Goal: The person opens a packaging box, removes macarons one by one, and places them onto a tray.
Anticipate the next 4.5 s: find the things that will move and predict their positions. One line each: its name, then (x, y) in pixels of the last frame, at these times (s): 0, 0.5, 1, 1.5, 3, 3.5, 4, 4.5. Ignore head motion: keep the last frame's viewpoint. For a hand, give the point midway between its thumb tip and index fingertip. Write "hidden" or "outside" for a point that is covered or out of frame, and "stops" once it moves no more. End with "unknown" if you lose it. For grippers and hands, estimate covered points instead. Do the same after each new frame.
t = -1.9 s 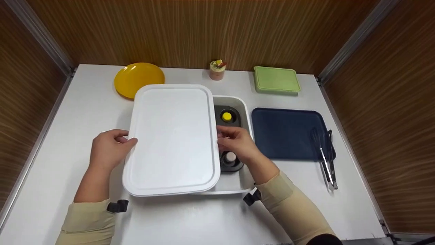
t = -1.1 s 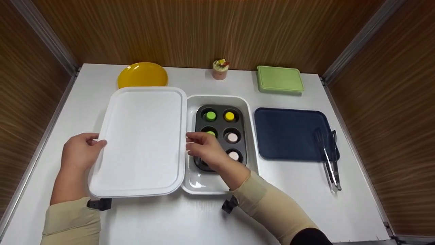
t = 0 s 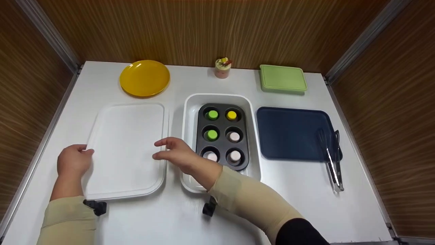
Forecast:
metal tongs: (332, 159) (332, 159) (332, 159) (332, 159) (332, 159) (332, 159) (334, 158) (339, 151)
left hand: (91, 147) (96, 145) (96, 145) (103, 128) (191, 155) stops
right hand: (158, 150) (156, 151) (155, 147) (165, 147) (333, 149) (341, 165) (339, 168) (347, 162)

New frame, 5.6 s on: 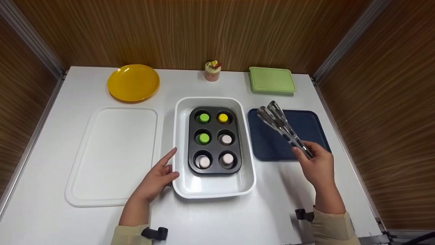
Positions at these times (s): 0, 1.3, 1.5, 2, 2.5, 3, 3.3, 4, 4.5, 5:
metal tongs: (286, 131) (247, 149) (241, 153) (232, 160) (229, 160) (225, 161) (226, 161) (228, 157) (235, 149) (246, 139)
pink macaron: (205, 162) (205, 162) (205, 162) (205, 162) (205, 162) (205, 162) (204, 161) (205, 155) (211, 146) (221, 132)
right hand: (300, 144) (264, 157) (260, 161) (251, 164) (245, 164) (242, 163) (242, 164) (245, 160) (252, 155) (263, 146)

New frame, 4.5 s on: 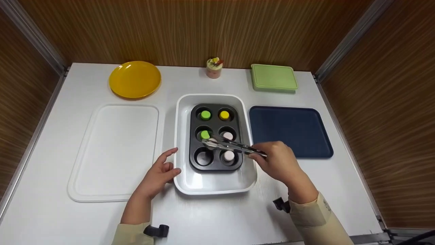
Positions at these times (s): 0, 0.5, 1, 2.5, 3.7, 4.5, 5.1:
metal tongs: (236, 146) (247, 136) (264, 122) (275, 120) (273, 119) (259, 117) (241, 122)
pink macaron: (212, 143) (222, 129) (242, 112) (259, 111) stops
right hand: (253, 152) (264, 143) (279, 131) (287, 128) (286, 127) (275, 128) (258, 132)

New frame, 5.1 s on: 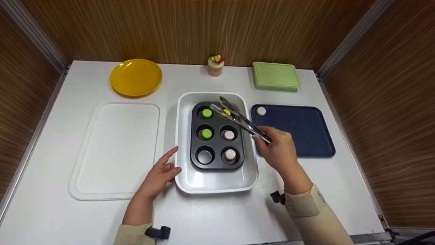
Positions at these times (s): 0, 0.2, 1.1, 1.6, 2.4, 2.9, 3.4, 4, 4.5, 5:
metal tongs: (243, 121) (236, 125) (226, 135) (225, 136) (224, 136) (227, 134) (230, 132) (243, 125) (262, 116) (277, 112)
green macaron: (207, 133) (207, 133) (207, 133) (207, 133) (206, 132) (207, 129) (210, 126) (221, 116) (241, 105) (257, 99)
right hand: (259, 131) (252, 134) (243, 141) (241, 144) (240, 143) (242, 141) (247, 139) (259, 133) (278, 126) (293, 121)

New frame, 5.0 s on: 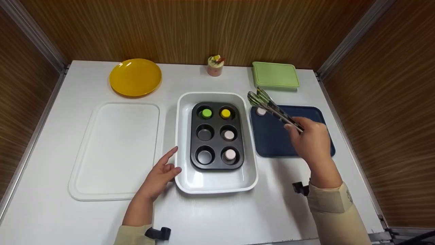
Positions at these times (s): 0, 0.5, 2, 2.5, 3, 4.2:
metal tongs: (277, 112) (295, 111) (298, 117) (298, 117) (297, 116) (261, 107)
green macaron: (258, 99) (278, 98) (284, 109) stops
right hand: (293, 120) (309, 120) (311, 124) (311, 125) (311, 125) (276, 116)

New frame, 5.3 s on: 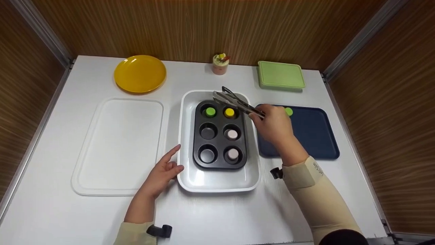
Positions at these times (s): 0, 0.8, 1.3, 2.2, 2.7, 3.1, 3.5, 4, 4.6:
metal tongs: (240, 103) (227, 110) (227, 110) (226, 113) (226, 111) (233, 105) (247, 102) (271, 98) (309, 95)
green macaron: (211, 112) (211, 112) (211, 112) (210, 111) (210, 109) (215, 103) (229, 98) (251, 93) (289, 86)
right hand: (256, 112) (244, 117) (244, 117) (240, 119) (243, 118) (247, 113) (263, 109) (286, 106) (325, 101)

